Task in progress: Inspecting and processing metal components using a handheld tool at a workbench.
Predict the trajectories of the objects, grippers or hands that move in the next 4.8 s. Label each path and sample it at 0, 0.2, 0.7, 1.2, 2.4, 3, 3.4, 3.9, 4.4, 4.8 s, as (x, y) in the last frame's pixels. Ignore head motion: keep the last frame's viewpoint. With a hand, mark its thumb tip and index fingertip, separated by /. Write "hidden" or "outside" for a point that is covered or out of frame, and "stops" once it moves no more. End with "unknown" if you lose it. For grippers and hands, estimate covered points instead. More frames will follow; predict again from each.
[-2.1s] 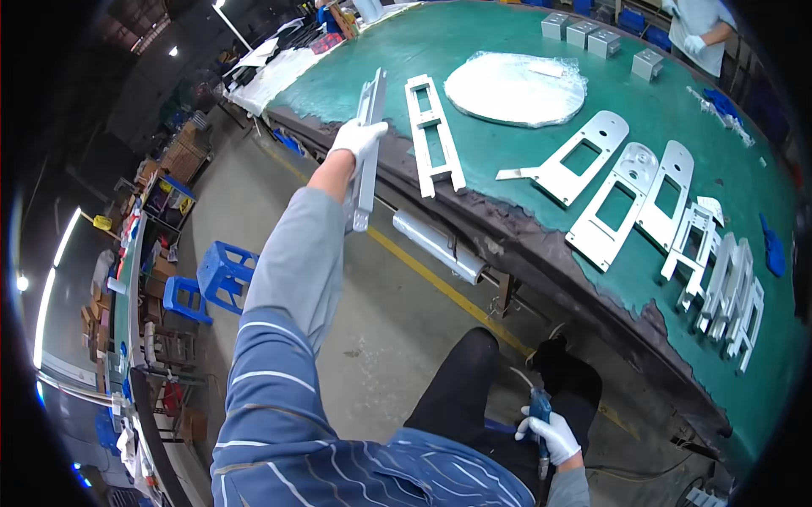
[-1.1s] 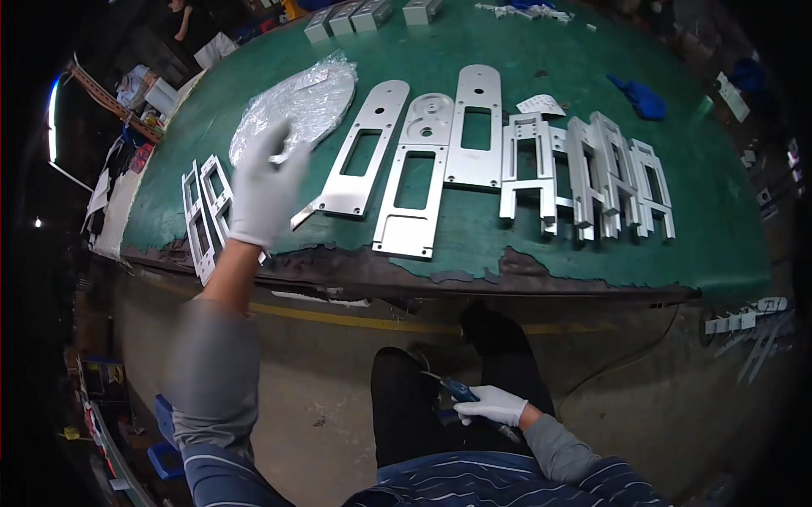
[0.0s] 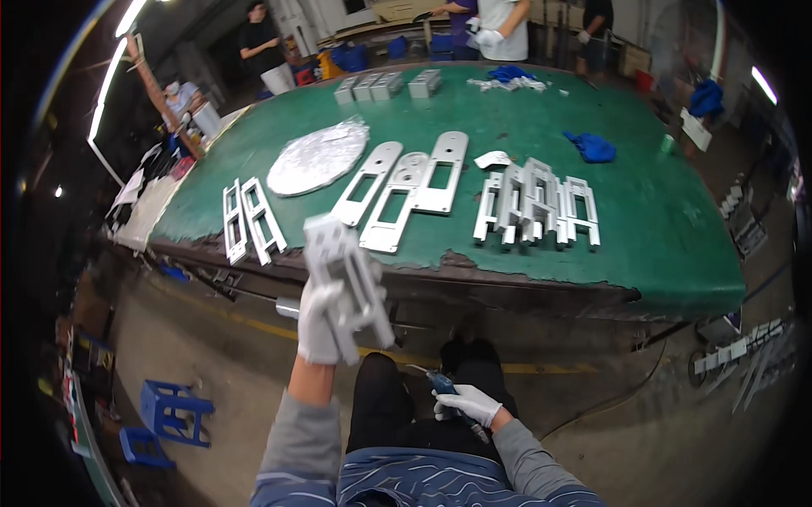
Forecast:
blue air blow gun: (441, 384) (423, 396) (322, 463) (326, 456) (332, 449) (334, 439) (339, 444) (343, 443) (341, 444) (349, 444)
H-shaped aluminum bracket: (346, 281) (299, 398) (289, 457) (278, 441) (306, 451) (311, 453) stops
left hand: (343, 285)/(355, 248) (287, 395)/(298, 372) (263, 445)/(277, 435) (270, 423)/(273, 431) (265, 434)/(293, 421) (269, 435)/(299, 422) (270, 434)/(302, 422) (271, 434)/(304, 423) stops
right hand: (443, 397)/(438, 401) (424, 414)/(425, 410) (326, 475)/(337, 462) (336, 471)/(345, 458) (335, 461)/(345, 448) (334, 452)/(346, 439) (340, 457)/(352, 443) (343, 455)/(356, 443) (342, 453)/(355, 442) (349, 456)/(362, 445)

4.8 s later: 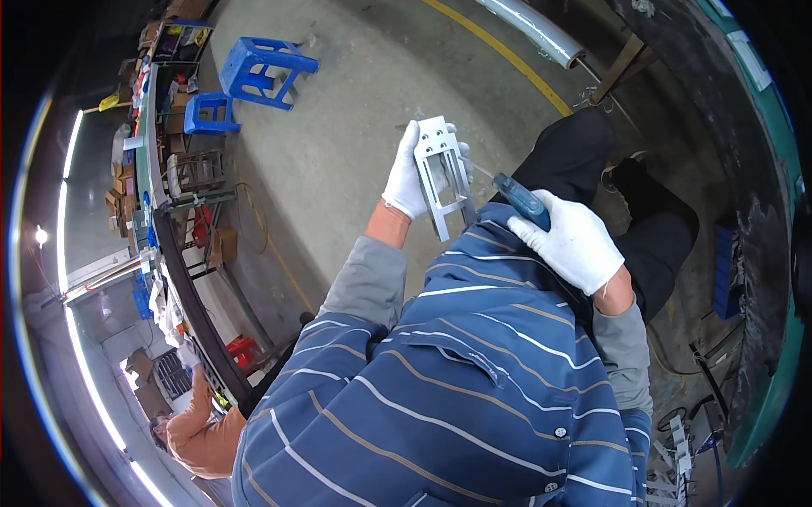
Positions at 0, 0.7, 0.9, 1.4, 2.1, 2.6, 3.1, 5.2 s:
blue air blow gun: (520, 200) (517, 231) (509, 236) (505, 235) (491, 226) (505, 202) (491, 212) (500, 188)
H-shaped aluminum bracket: (443, 175) (452, 175) (460, 176) (448, 182) (427, 181) (432, 181) stops
left hand: (411, 122)/(458, 130) (443, 140)/(471, 133) (455, 152)/(480, 136) (443, 156)/(471, 145) (389, 129)/(449, 134) (397, 126)/(452, 135) (403, 129)/(452, 135) (453, 159)/(427, 136)
right hand: (514, 219)/(530, 210) (519, 253)/(532, 243) (512, 259)/(526, 245) (505, 256)/(521, 246) (488, 243)/(503, 234) (507, 227)/(522, 210) (490, 238)/(503, 220) (502, 211)/(515, 203)

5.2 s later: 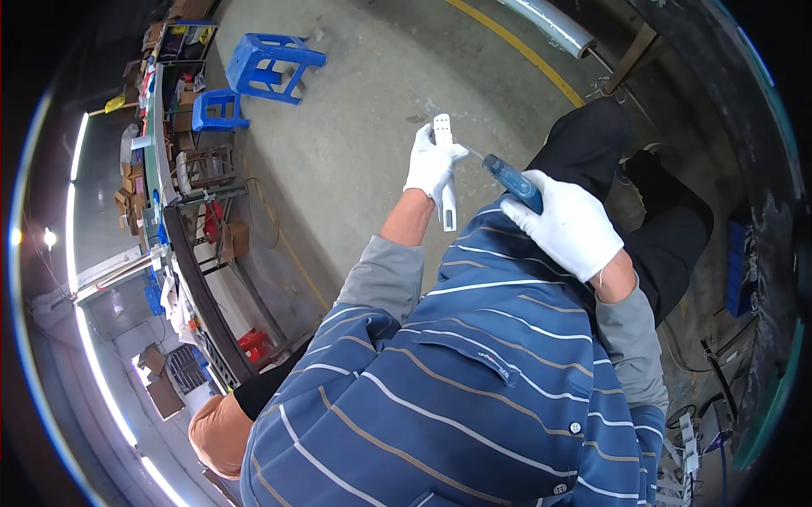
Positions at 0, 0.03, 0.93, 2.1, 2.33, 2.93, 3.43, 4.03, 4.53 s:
blue air blow gun: (511, 181) (510, 180) (513, 181) (512, 180) (512, 180) (505, 186) (521, 187) (532, 200) (573, 204)
H-shaped aluminum bracket: (445, 171) (447, 171) (455, 183) (452, 187) (450, 188) (426, 158) (437, 173) (438, 187) (483, 210)
left hand: (463, 151)/(437, 128) (464, 152)/(438, 129) (475, 162)/(447, 138) (472, 171)/(448, 144) (471, 173)/(450, 146) (446, 161)/(428, 135) (447, 149)/(443, 137) (407, 136)/(469, 148) (518, 207)/(515, 182)

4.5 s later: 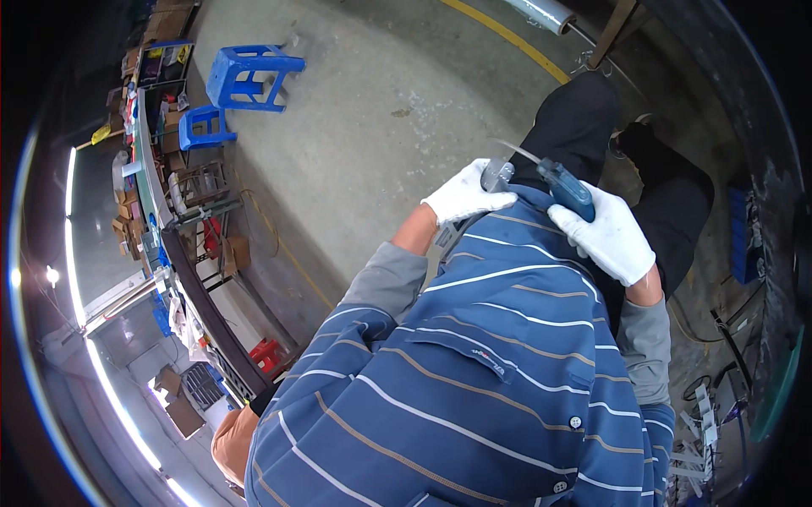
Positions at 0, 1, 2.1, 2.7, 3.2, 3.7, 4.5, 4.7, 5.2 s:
blue air blow gun: (566, 188) (524, 195) (500, 195) (508, 219) (486, 211) (506, 226) (506, 220) (506, 221) (502, 227)
H-shaped aluminum bracket: (476, 200) (454, 183) (434, 185) (420, 176) (419, 171) (413, 164) stops
left hand: (511, 195)/(506, 168) (472, 167)/(454, 140) (391, 130)/(457, 134) (377, 124)/(434, 122) (375, 122)/(426, 120) (363, 122)/(398, 128) (368, 133)/(400, 138) (365, 132)/(398, 136) (371, 126)/(408, 121)
right hand: (554, 208)/(558, 208) (525, 215)/(535, 199) (502, 216)/(509, 202) (514, 243)/(524, 230) (496, 236)/(505, 220) (517, 247)/(528, 231) (515, 240)/(525, 223) (514, 243)/(522, 224) (508, 251)/(516, 233)

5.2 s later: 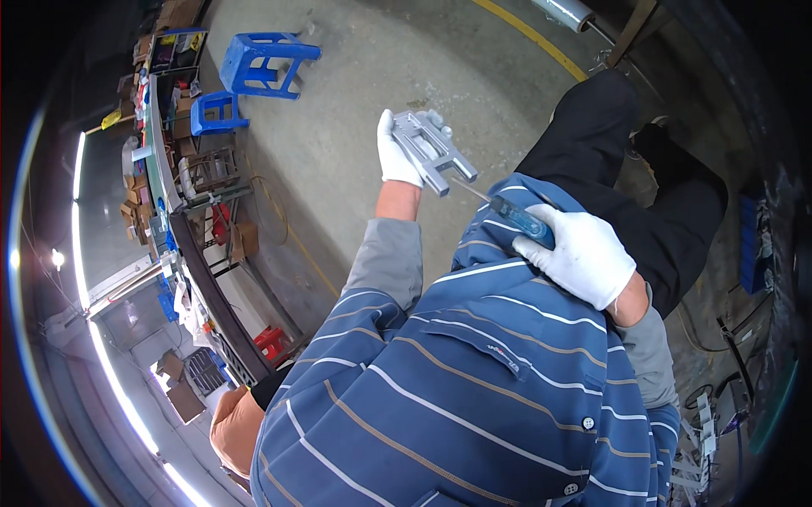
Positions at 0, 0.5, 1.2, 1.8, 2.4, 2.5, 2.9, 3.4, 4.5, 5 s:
blue air blow gun: (520, 219) (537, 221) (554, 186) (578, 204) (693, 226) (686, 212) (678, 212) (684, 205) (692, 213) (665, 198)
H-shaped aluminum bracket: (431, 151) (439, 152) (444, 154) (499, 101) hidden hidden hidden hidden hidden hidden
left hand: (387, 112)/(425, 109) (406, 103)/(456, 96) (403, 106)/(459, 98) (487, 62)/(523, 65) unknown
right hand: (525, 244)/(534, 227) (538, 245)/(546, 235) (548, 211)/(556, 202) (578, 233)/(576, 214) (687, 240)/(673, 211) (681, 231)/(667, 208) (672, 228)/(660, 209) (680, 221)/(665, 205) (686, 228)/(674, 211) (650, 220)/(640, 200)

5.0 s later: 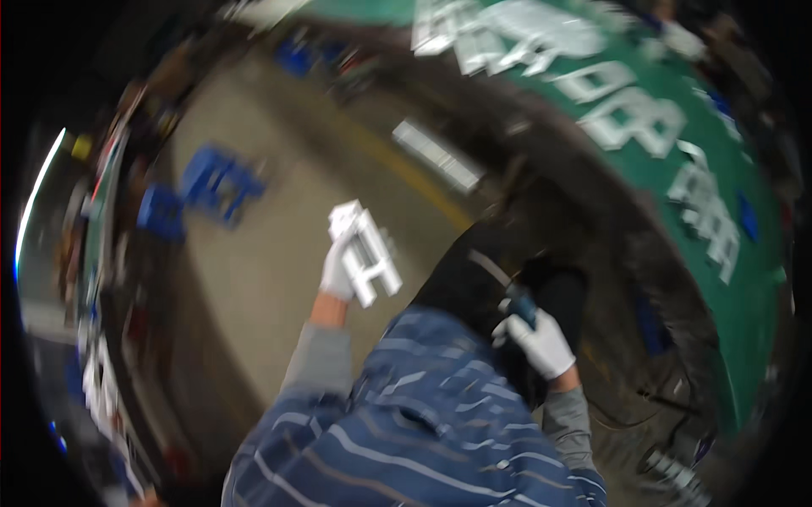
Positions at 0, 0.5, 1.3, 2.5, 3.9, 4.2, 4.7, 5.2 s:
blue air blow gun: (521, 304) (409, 285) (403, 296) (410, 296) (406, 320) (413, 316) (416, 299) (415, 299)
H-shaped aluminum bracket: (363, 251) (357, 280) (364, 298) (364, 304) (364, 297) (360, 301) (361, 309) (366, 315)
left hand: (356, 224)/(378, 222) (325, 254)/(360, 248) (332, 257)/(372, 260) (333, 261)/(374, 268) (335, 254)/(372, 260) (359, 269)/(370, 265) (377, 283)/(365, 274) (384, 290)/(362, 283)
right hand: (511, 322)/(504, 313) (408, 307)/(415, 290) (399, 307)/(409, 301) (406, 310)/(418, 302) (405, 333)/(412, 323) (412, 328)/(419, 314) (415, 314)/(424, 302) (416, 314)/(425, 302)

